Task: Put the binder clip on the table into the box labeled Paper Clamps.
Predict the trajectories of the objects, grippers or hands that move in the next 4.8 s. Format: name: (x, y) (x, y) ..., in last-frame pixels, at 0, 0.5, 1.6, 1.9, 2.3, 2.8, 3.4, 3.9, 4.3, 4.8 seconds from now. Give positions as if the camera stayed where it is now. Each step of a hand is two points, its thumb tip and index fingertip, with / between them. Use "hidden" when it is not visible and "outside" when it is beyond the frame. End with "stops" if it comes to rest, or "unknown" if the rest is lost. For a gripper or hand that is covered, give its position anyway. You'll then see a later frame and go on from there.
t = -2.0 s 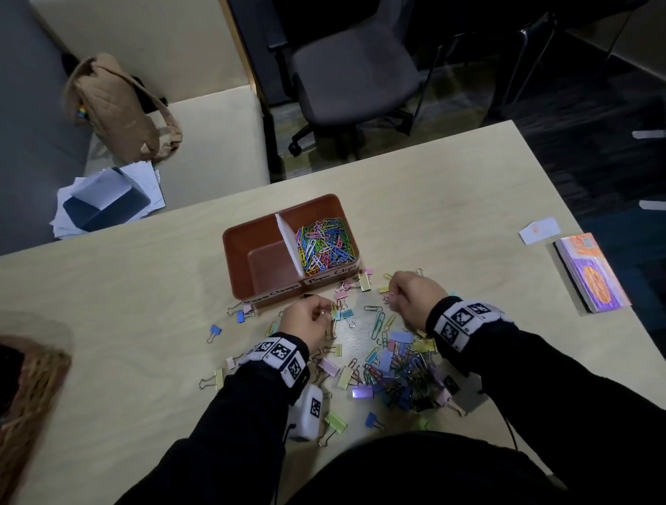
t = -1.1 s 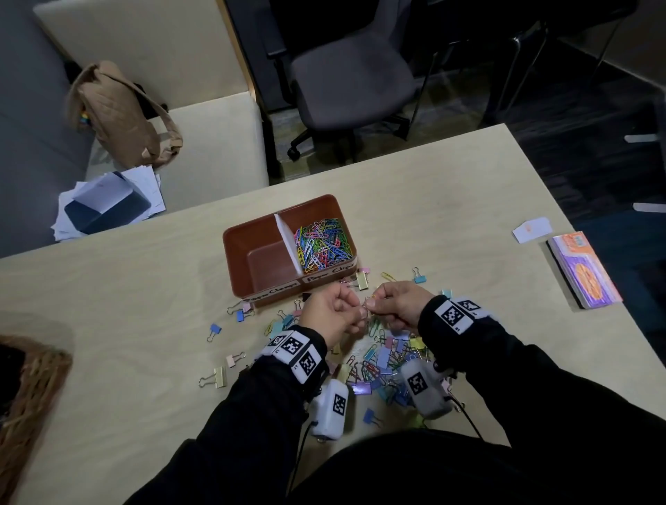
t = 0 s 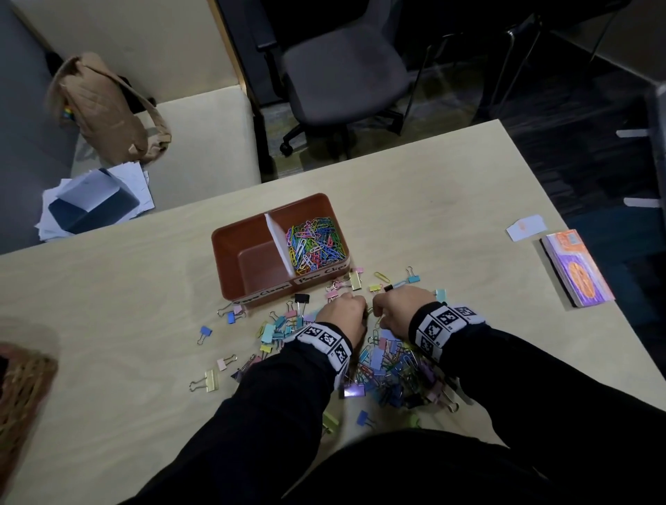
left hand: (359, 313)/(360, 305) (328, 244)/(328, 244) (323, 323)/(350, 294) (318, 309)/(337, 295) (333, 307)/(339, 298) (365, 293)/(377, 274) (352, 289)/(358, 292) (372, 298)/(371, 292) (373, 294)/(373, 292) (377, 299)/(374, 299)
right hand: (382, 316)/(377, 308) (376, 284)/(382, 290) (388, 278)/(374, 278) (392, 280)/(378, 275) (407, 281)/(399, 282) (392, 291)/(399, 279) (401, 291)/(396, 290) (405, 294)/(399, 287) (404, 293)/(399, 288) (414, 288)/(408, 292)

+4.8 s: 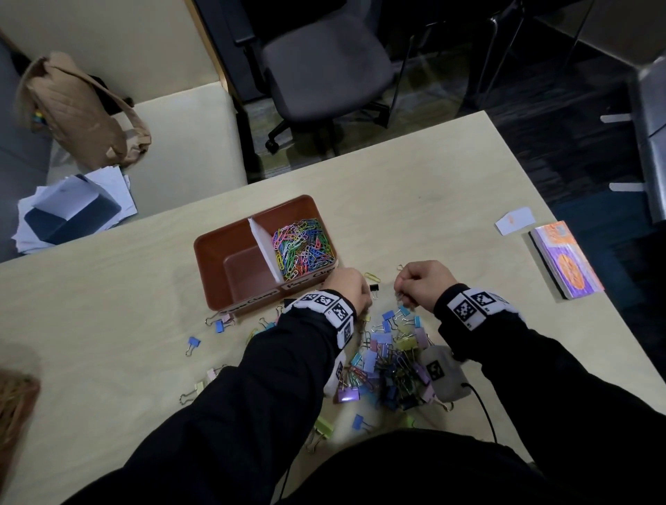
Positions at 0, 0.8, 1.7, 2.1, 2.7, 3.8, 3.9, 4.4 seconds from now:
left hand: (368, 300)/(365, 300) (333, 301)/(339, 300) (338, 307)/(340, 304) (287, 328)/(296, 319) (293, 366)/(287, 364) (330, 384)/(311, 362) (332, 384)/(318, 360) (292, 374)/(295, 361)
right hand: (405, 287)/(399, 292) (361, 299)/(362, 293) (353, 252)/(361, 255) (303, 228)/(293, 225) (337, 362)/(332, 361) (339, 350)/(326, 343) (338, 348)/(323, 344) (340, 355)/(318, 345)

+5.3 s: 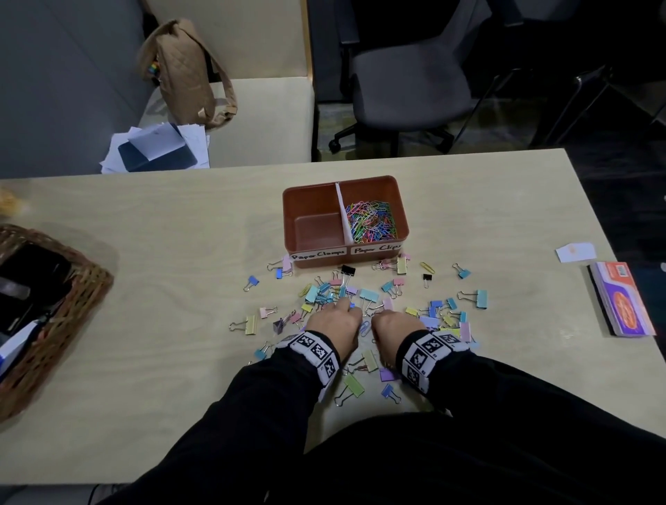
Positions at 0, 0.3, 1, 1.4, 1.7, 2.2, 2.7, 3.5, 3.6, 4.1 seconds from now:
left hand: (351, 328)/(354, 313) (352, 327)/(354, 319) (298, 284)/(301, 285) (303, 280)/(306, 280) (300, 277)/(300, 283) (323, 302)/(326, 290) (296, 286)/(292, 293) (313, 282)/(316, 279) (310, 282)/(317, 280) (320, 286)/(314, 287)
right hand: (388, 343)/(381, 331) (386, 338)/(379, 333) (376, 330)/(365, 322) (373, 335)/(364, 321) (366, 313)/(369, 318) (351, 291)/(336, 286) (367, 302)/(339, 292) (357, 302)/(356, 299) (347, 301)/(355, 296) (361, 308)/(356, 301)

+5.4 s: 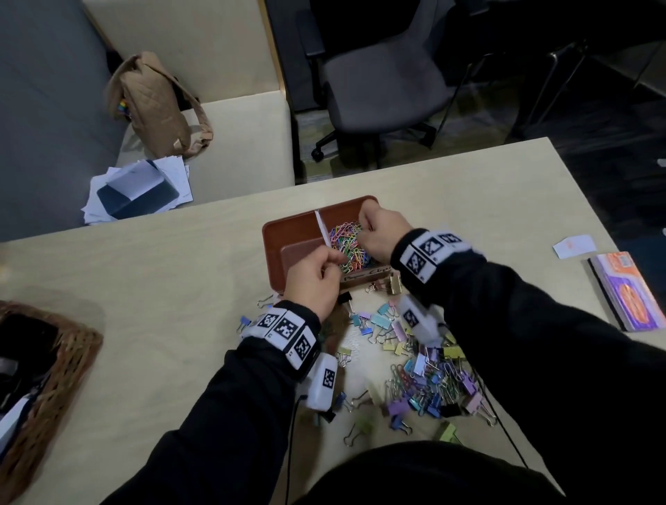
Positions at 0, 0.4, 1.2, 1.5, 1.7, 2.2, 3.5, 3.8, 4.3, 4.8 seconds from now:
few linked paper clips: hidden hidden hidden hidden hidden hidden hidden (445, 361) (445, 352) (414, 346)
yellow binder clip: (453, 352) (453, 352) (453, 352) (453, 352) (449, 351) (441, 349) (447, 314) stops
left hand: (332, 265)/(349, 259) (369, 315)/(383, 317) (365, 336)/(371, 323) (417, 358)/(425, 339) (422, 376)/(424, 348) (405, 355)/(397, 345) (390, 372)/(390, 367) (382, 353)/(378, 355) (374, 344)/(366, 348) (380, 345)/(388, 337)
right hand: (361, 233)/(364, 229) (420, 228)/(408, 227) (434, 291)/(416, 275) (461, 311)/(441, 319) (448, 332)/(450, 341) (450, 363)/(460, 359) (441, 378)/(451, 371) (443, 357)/(453, 368) (453, 359)/(448, 345) (417, 345)/(422, 357)

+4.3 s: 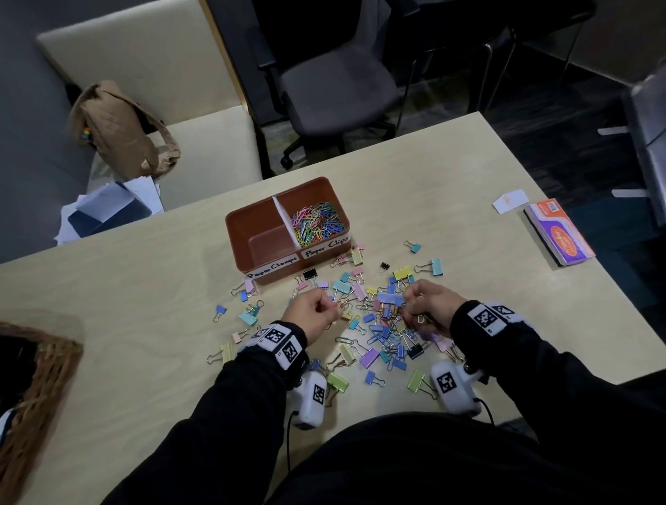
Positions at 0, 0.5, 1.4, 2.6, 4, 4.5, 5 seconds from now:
small bunch of colored paper clips: hidden hidden hidden hidden (382, 325) (344, 289) (338, 285)
few linked paper clips: (406, 307) (376, 305) (411, 290) hidden hidden (395, 265) (386, 264)
left hand: (340, 310)/(333, 313) (346, 310)/(353, 301) (344, 303)/(357, 311) (332, 316)/(333, 307) (377, 329)/(370, 319) (339, 273)/(350, 284) (334, 275)/(347, 278)
right hand: (413, 313)/(407, 301) (378, 303)/(384, 313) (414, 283)/(408, 292) (407, 321)/(407, 314) (423, 340)/(409, 321) (396, 273)/(399, 278) (393, 278)/(391, 264)

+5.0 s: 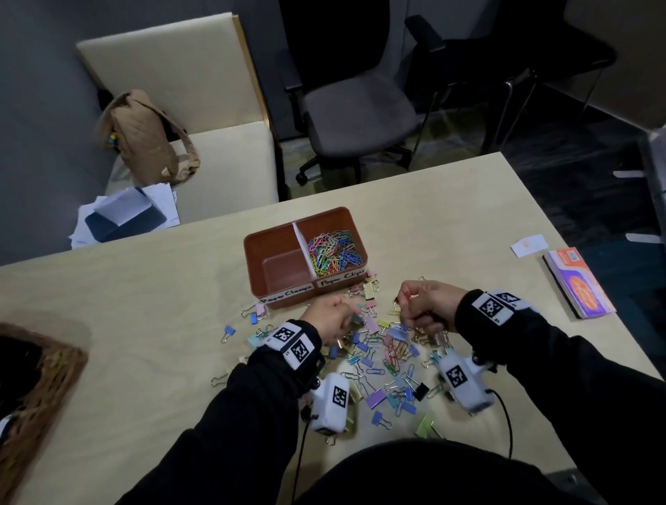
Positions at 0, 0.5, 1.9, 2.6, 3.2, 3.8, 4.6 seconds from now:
small bunch of colored paper clips: (352, 320) (331, 248) hidden hidden hidden hidden hidden
few linked paper clips: (402, 303) (387, 243) hidden hidden hidden hidden hidden
left hand: (348, 309)/(361, 314) (325, 237)/(331, 236) (351, 353)/(361, 345) (329, 358)/(338, 354) (341, 358)/(350, 353) stops
right hand: (408, 318)/(407, 304) (385, 255)/(373, 253) (413, 342)/(395, 335) (409, 347)/(399, 342) (415, 359)/(402, 344) (412, 353)/(395, 347) (411, 359)/(405, 353)

